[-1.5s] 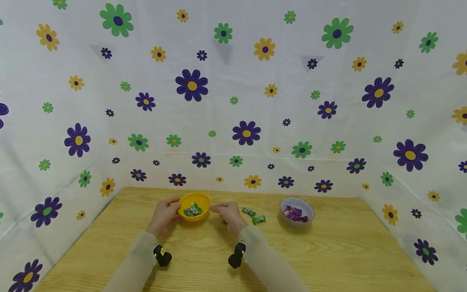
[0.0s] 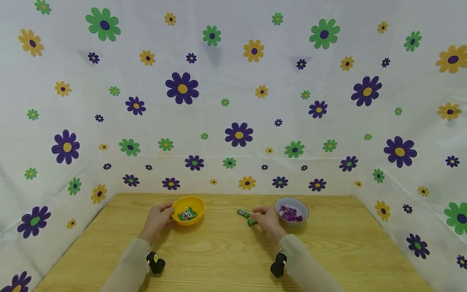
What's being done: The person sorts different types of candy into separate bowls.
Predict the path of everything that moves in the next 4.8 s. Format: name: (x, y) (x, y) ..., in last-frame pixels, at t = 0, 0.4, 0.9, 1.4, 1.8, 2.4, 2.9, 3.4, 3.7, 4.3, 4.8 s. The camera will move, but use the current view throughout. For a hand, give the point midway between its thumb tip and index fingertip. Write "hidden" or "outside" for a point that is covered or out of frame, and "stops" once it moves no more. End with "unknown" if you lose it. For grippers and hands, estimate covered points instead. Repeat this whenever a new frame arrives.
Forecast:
green wrapped candy: (252, 221) (252, 220) (250, 224) (250, 226) (248, 223) (237, 217) (219, 217) (206, 213) (199, 208) (193, 208) (192, 210)
right hand: (244, 209) (246, 211) (244, 219) (243, 220) (241, 218) (230, 214) (214, 212) (202, 208) (196, 203) (192, 204) (197, 204)

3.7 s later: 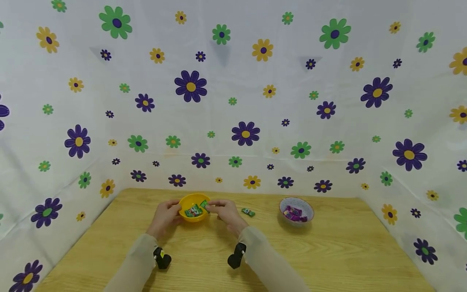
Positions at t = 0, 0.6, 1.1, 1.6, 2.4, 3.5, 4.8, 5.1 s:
green wrapped candy: (248, 212) (248, 212) (248, 212) (248, 212) (248, 212) (246, 214) (235, 216) (228, 214)
right hand: (201, 201) (198, 201) (203, 202) (217, 199) (240, 194) (239, 208) (228, 210) (222, 208)

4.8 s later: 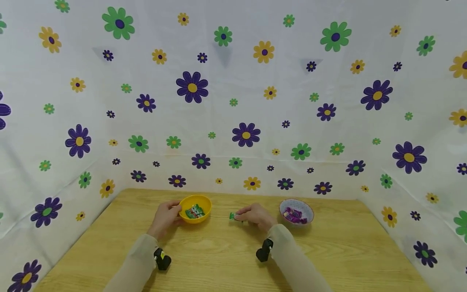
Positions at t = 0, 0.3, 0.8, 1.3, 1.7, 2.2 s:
green wrapped candy: (235, 217) (228, 215) (216, 208) (201, 205) (198, 210) hidden
right hand: (228, 211) (222, 209) (209, 202) (199, 199) (201, 199) (208, 200)

